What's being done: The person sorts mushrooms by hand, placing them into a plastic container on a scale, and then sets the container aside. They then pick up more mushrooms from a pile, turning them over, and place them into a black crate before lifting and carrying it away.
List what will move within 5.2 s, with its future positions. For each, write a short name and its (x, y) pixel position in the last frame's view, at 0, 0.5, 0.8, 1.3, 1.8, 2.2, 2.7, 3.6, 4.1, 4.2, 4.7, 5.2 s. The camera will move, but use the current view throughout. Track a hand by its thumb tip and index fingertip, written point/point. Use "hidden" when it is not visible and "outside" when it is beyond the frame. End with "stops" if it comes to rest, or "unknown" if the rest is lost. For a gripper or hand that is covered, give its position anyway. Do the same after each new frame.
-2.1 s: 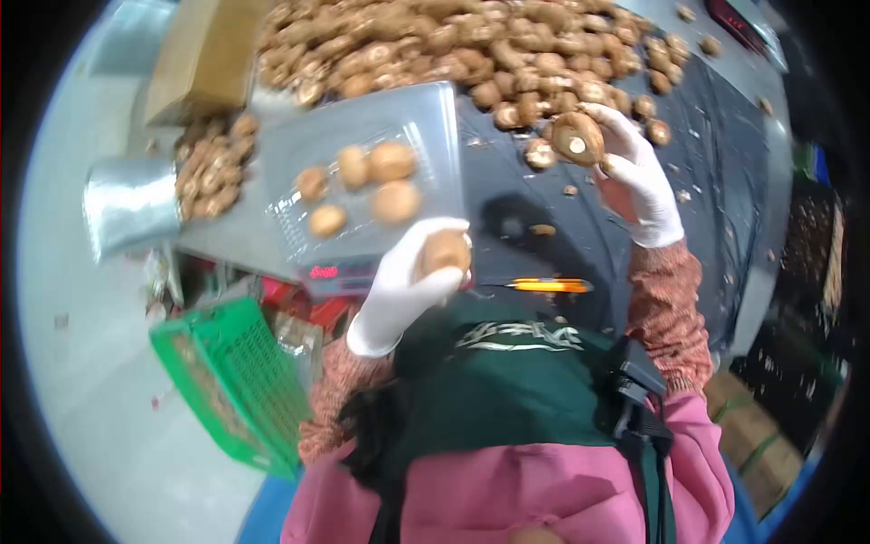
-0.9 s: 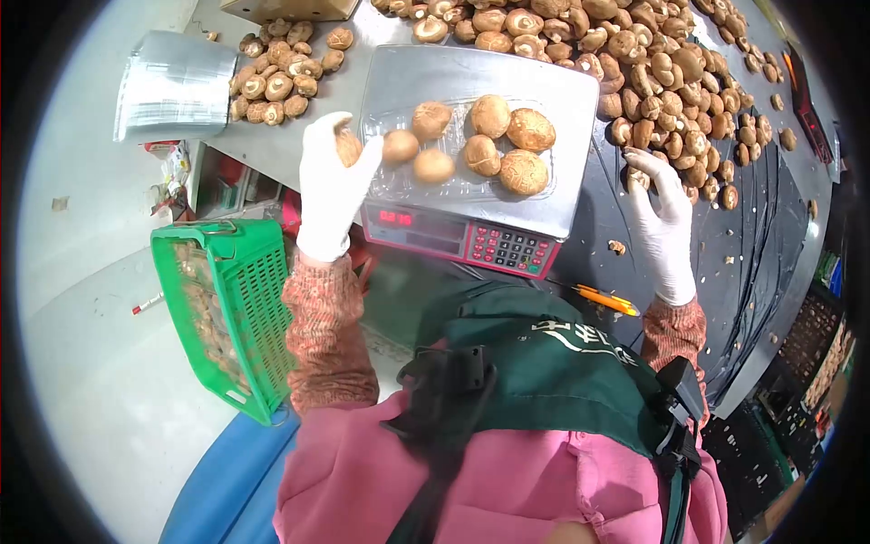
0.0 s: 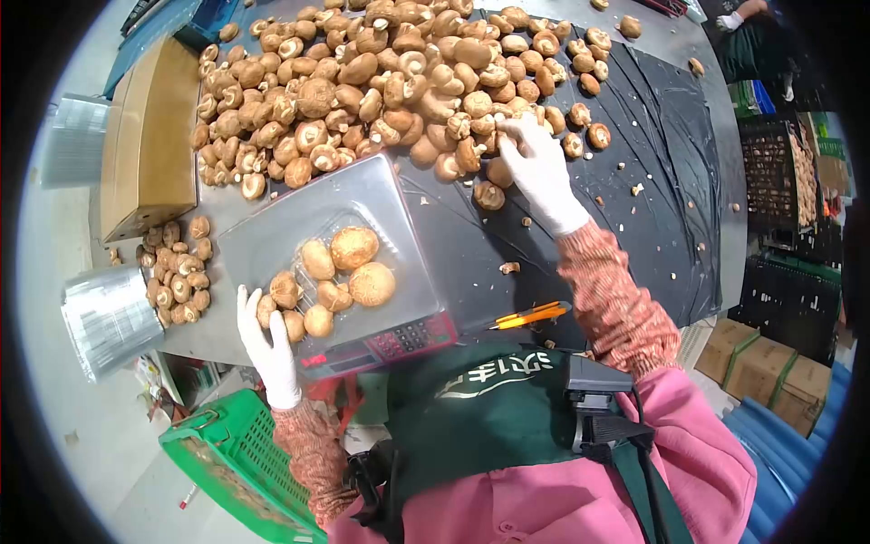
pale round mushroom: hidden (495, 98) (489, 125) hidden hidden hidden hidden hidden hidden hidden hidden hidden
small dark brown mushroom: (598, 136) (598, 136) (598, 136) (598, 136) (598, 136) (596, 129) (634, 217) hidden hidden hidden hidden hidden
left hand: (275, 314)/(258, 292) (267, 336)/(229, 312) (274, 346)/(235, 319) (323, 349)/(260, 312) (308, 352)/(263, 332) (291, 338)/(244, 317) (288, 337)/(241, 315) (288, 335)/(239, 304) (292, 286)/(244, 259) (292, 284)/(245, 255) (277, 313)/(241, 281) (291, 311)/(252, 279)
right hand: (501, 142)/(503, 129) (522, 88)/(497, 91) (524, 116)/(481, 117) (312, 366)/(309, 357) (358, 333)/(334, 316) (580, 130)/(598, 107) (630, 225)/(636, 206) (639, 121)/(635, 112) (530, 17)/(521, 10) (497, 15)/(486, 9) (602, 41)/(593, 31) (513, 128)/(512, 105)

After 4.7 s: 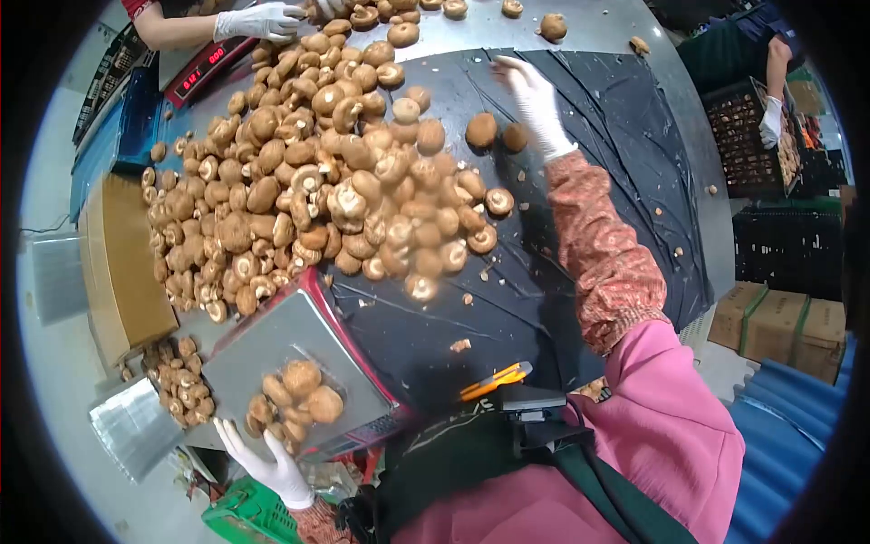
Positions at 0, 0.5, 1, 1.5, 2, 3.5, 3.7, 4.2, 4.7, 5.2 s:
flat misshapen mushroom: (639, 45) (639, 45) (639, 45) (639, 45) (632, 41) (598, 309) (620, 379) hidden hidden hidden
large brown mushroom: (481, 131) (481, 131) (481, 131) (481, 131) (481, 131) (481, 131) (481, 131) (481, 131) (504, 159) (479, 308)
left hand: (259, 436)/(224, 421) (267, 435)/(231, 420) (312, 415)/(262, 397) (354, 291)/(319, 242) (333, 294)/(296, 253) (316, 454)/(284, 441) (305, 454)/(275, 441) (309, 464)/(270, 453) (332, 435)/(298, 408) (414, 425)/(393, 388)
right hand: (508, 70)/(497, 59) (425, 214)/(420, 186) (613, 144)/(616, 119) (635, 67)/(642, 56) (628, 39)/(633, 30) (617, 317)/(600, 287) (619, 391)/(621, 370) (509, 173)/(512, 138) (537, 156)/(504, 160) (497, 331)/(489, 294)

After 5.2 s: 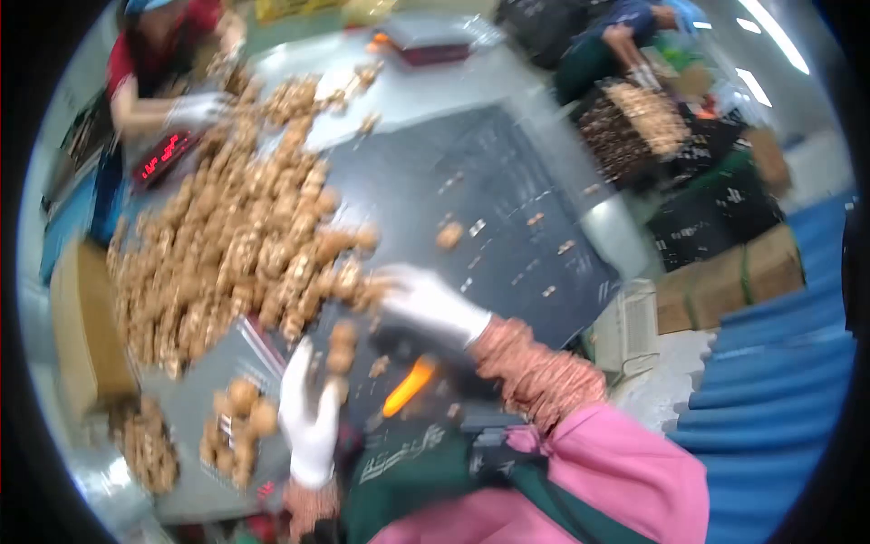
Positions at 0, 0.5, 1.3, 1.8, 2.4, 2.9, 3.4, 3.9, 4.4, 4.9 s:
left hand: (332, 387)/(309, 348) (429, 450)/(438, 429) (719, 533)/(747, 518) (764, 458)/(785, 443) (796, 346)/(810, 325) (762, 256)/(763, 239) (679, 226)/(678, 216) (669, 192)/(668, 182) (661, 142)/(661, 132) (661, 140)/(660, 132)
right hand: (385, 301)/(376, 279) (492, 432)/(494, 418) (593, 496)/(592, 486) (631, 453)/(627, 445) (670, 372)/(664, 369) (680, 311)/(674, 308) (674, 242)/(667, 240) (675, 179)/(668, 176) (686, 139)/(682, 139) (671, 128)/(669, 123)

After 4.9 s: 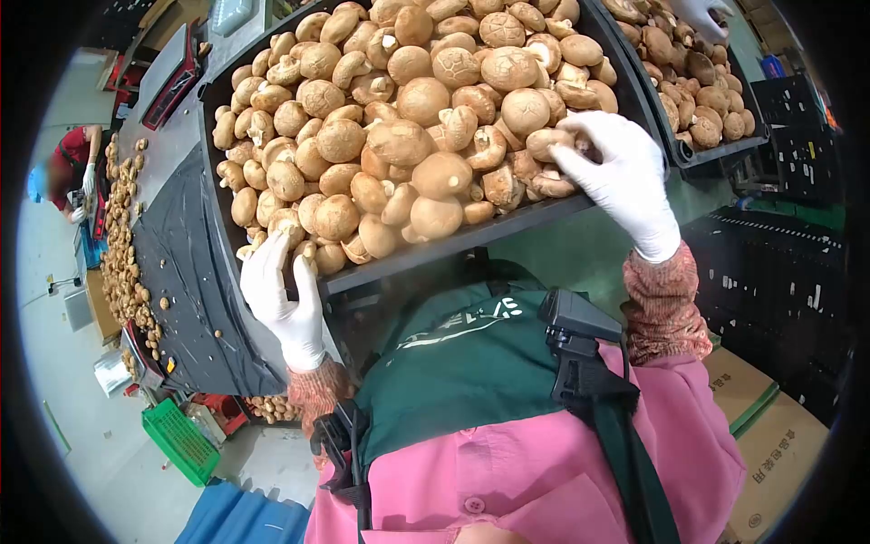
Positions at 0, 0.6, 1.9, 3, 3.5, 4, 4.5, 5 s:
handful of mushrooms: hidden hidden (305, 332) (296, 352) (280, 390) (284, 405) (293, 420) hidden
left hand: (296, 258)/(288, 234) (298, 258)/(282, 233) (314, 327)/(326, 301) (261, 361)/(317, 309) (259, 401)/(288, 366) (268, 417)/(268, 394) (282, 434)/(286, 420) (212, 383)/(212, 368)
right hand: (555, 152)/(569, 125) (552, 186)/(552, 172) (254, 134)/(242, 127) (283, 332)/(247, 328) (249, 147)/(240, 140) (306, 28)/(304, 19) outside (603, 89)/(599, 68)

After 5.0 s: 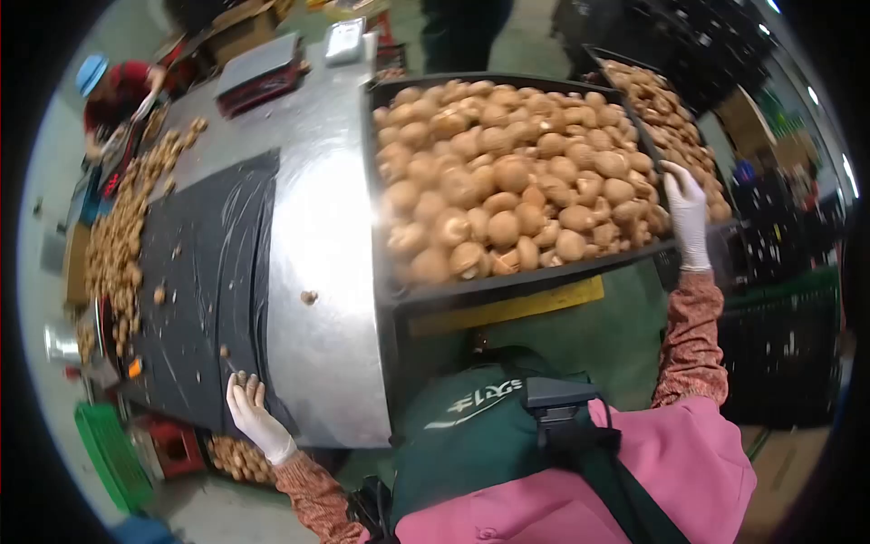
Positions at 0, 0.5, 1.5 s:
left hand: (234, 389)/(234, 374) (370, 203)/(368, 196) (386, 190)/(382, 192)
right hand: (667, 175)/(663, 166) (678, 166)/(675, 157) (565, 89)/(573, 93)

